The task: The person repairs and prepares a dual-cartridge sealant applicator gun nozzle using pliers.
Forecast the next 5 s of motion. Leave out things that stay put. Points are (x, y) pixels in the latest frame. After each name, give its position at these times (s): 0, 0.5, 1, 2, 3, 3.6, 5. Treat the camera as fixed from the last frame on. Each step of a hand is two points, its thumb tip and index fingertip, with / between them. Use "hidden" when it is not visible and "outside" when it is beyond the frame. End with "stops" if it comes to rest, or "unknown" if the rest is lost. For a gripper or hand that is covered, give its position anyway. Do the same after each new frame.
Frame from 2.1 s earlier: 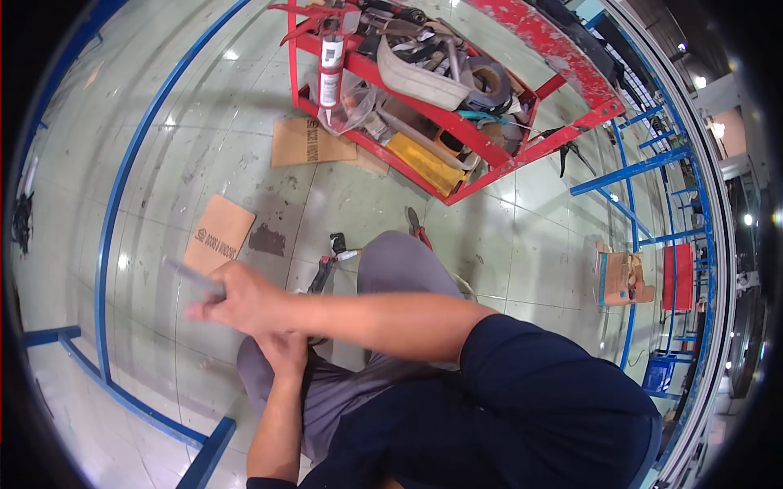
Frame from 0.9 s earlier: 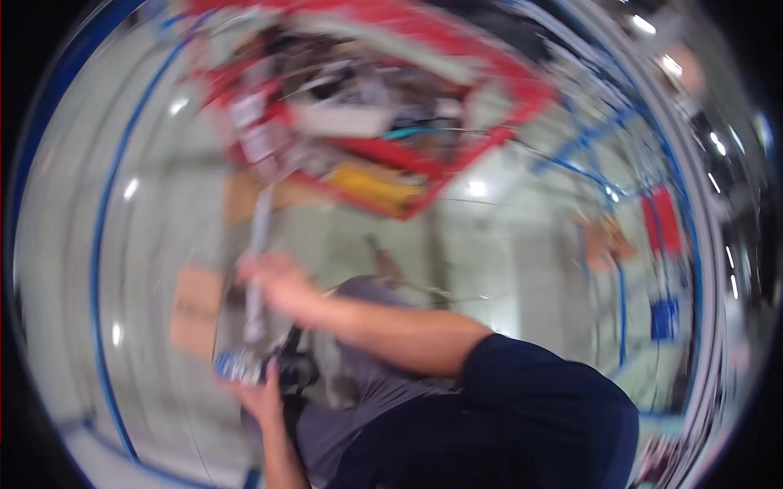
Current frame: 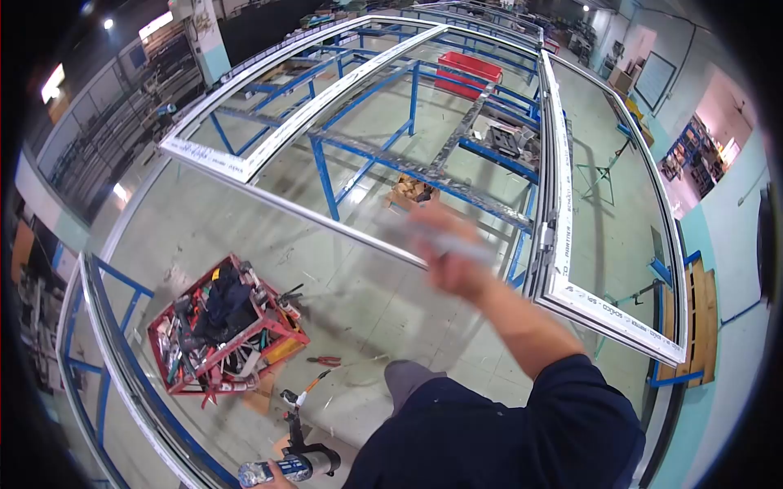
dual-cartridge sealant applicator gun: (297, 466) (310, 428) (325, 389) (281, 455) (275, 466) (226, 460) (282, 487)
bundle of dark cloth: (225, 306) (225, 306) (225, 306) (225, 306) (187, 236) (193, 282) (214, 306)

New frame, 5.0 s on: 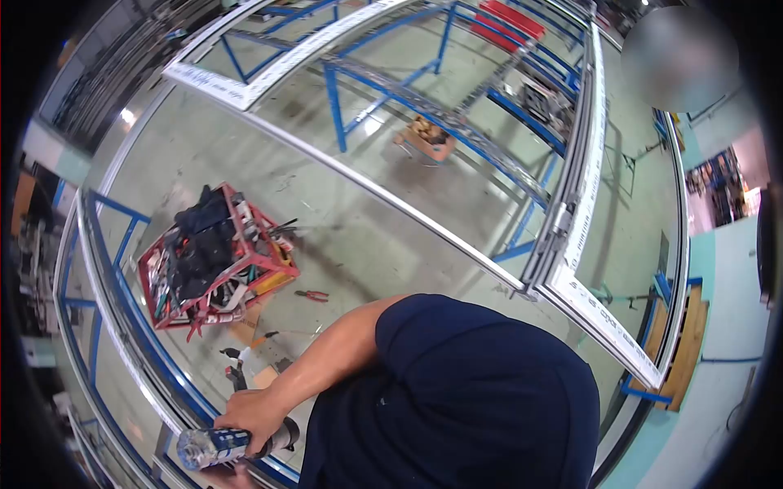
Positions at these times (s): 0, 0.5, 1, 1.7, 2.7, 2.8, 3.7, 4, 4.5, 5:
dual-cartridge sealant applicator gun: (242, 440) (273, 448) outside (339, 439) (348, 472) (366, 482) outside outside outside outside
red-handled pliers: (313, 295) (313, 295) (313, 295) (313, 295) (229, 246) (236, 230) hidden hidden hidden hidden
left hand: (240, 450)/(191, 440) (261, 470)/(244, 444) outside (335, 437)/(337, 442) (339, 470)/(354, 475) (356, 478)/(367, 481) outside outside outside outside
right hand: (255, 452)/(224, 429) (291, 476)/(257, 443) outside (335, 311)/(336, 295) (218, 263)/(228, 262) (227, 249)/(238, 242) (340, 405)/(334, 392) outside outside outside

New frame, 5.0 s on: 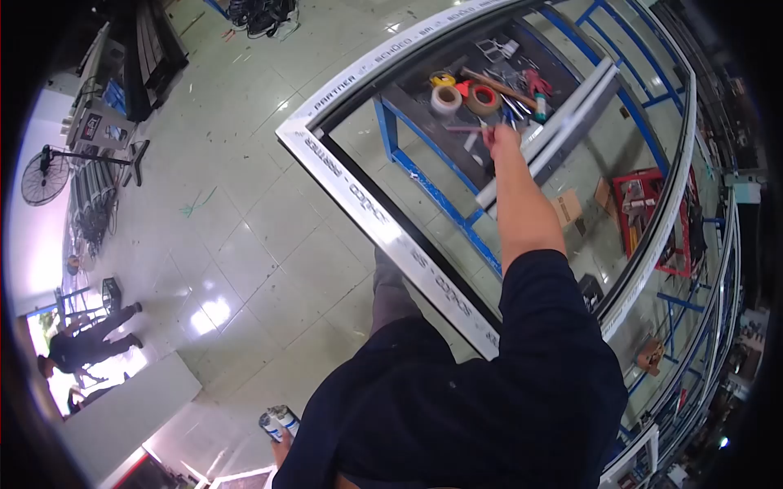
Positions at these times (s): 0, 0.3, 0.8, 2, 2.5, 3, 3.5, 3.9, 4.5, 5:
dual-cartridge sealant applicator gun: (281, 425) (254, 410) (233, 380) (223, 364) (232, 376) (231, 378) (227, 378) (227, 380) (230, 371) (213, 355)
pink and clear mixing nozzle: (467, 128) (473, 100) (488, 3) (182, 314) (192, 325) (189, 319) (169, 326) (189, 336) (180, 332) (191, 301)
left hand: (285, 429)/(280, 435) (239, 395)/(227, 387) (226, 349)/(226, 348) (233, 351)/(228, 345) (232, 354)/(227, 354) (229, 356)/(228, 355) (224, 357)/(228, 359) (234, 365)/(229, 361) (233, 361)/(231, 352) (223, 344)/(219, 333)
right hand: (496, 122)/(492, 125) (490, 130)/(488, 134) (493, 26)/(495, 16) (235, 296)/(231, 287) (237, 305)/(229, 293) (231, 300)/(228, 283) (211, 306)/(206, 293) (238, 319)/(246, 297) (228, 321)/(224, 299) (228, 311)/(230, 286)

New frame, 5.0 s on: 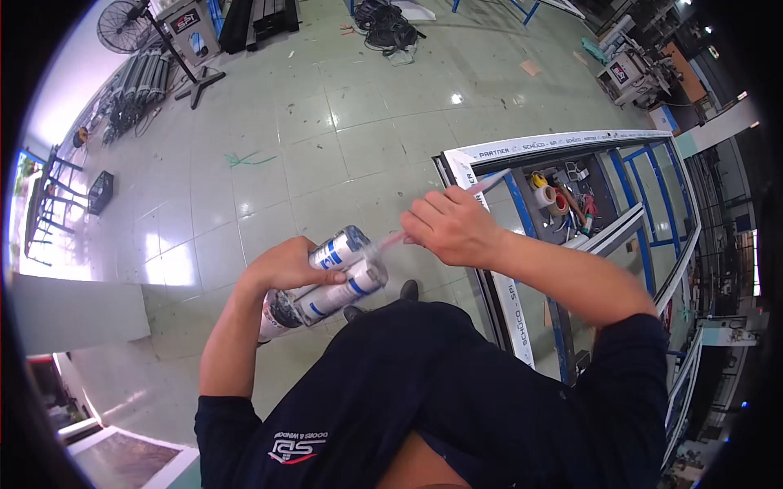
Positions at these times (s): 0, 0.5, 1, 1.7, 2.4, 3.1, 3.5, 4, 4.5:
dual-cartridge sealant applicator gun: (308, 293) (304, 285) (333, 287) (403, 169) (406, 98) (427, 34) (468, 21) (490, 18) (509, 11)
pink and clear mixing nozzle: (440, 214) (439, 216) (465, 257) (506, 165) (495, 133) (471, 75) (530, 56) (527, 46) (562, 24)
left hand: (346, 284)/(319, 274) (335, 278)/(314, 265) (360, 294)/(340, 271) (423, 175)/(403, 163) (419, 106)/(408, 103) (433, 48)/(432, 39) (477, 29)/(473, 32) (498, 25)/(494, 24) (524, 14)/(516, 26)
right hand: (406, 248)/(419, 227) (391, 259)/(404, 242) (409, 278)/(416, 276) (475, 163)/(480, 164) (462, 117)/(465, 117) (457, 61)/(457, 72) (507, 46)/(510, 43) (518, 38)/(516, 45) (546, 23)/(549, 21)

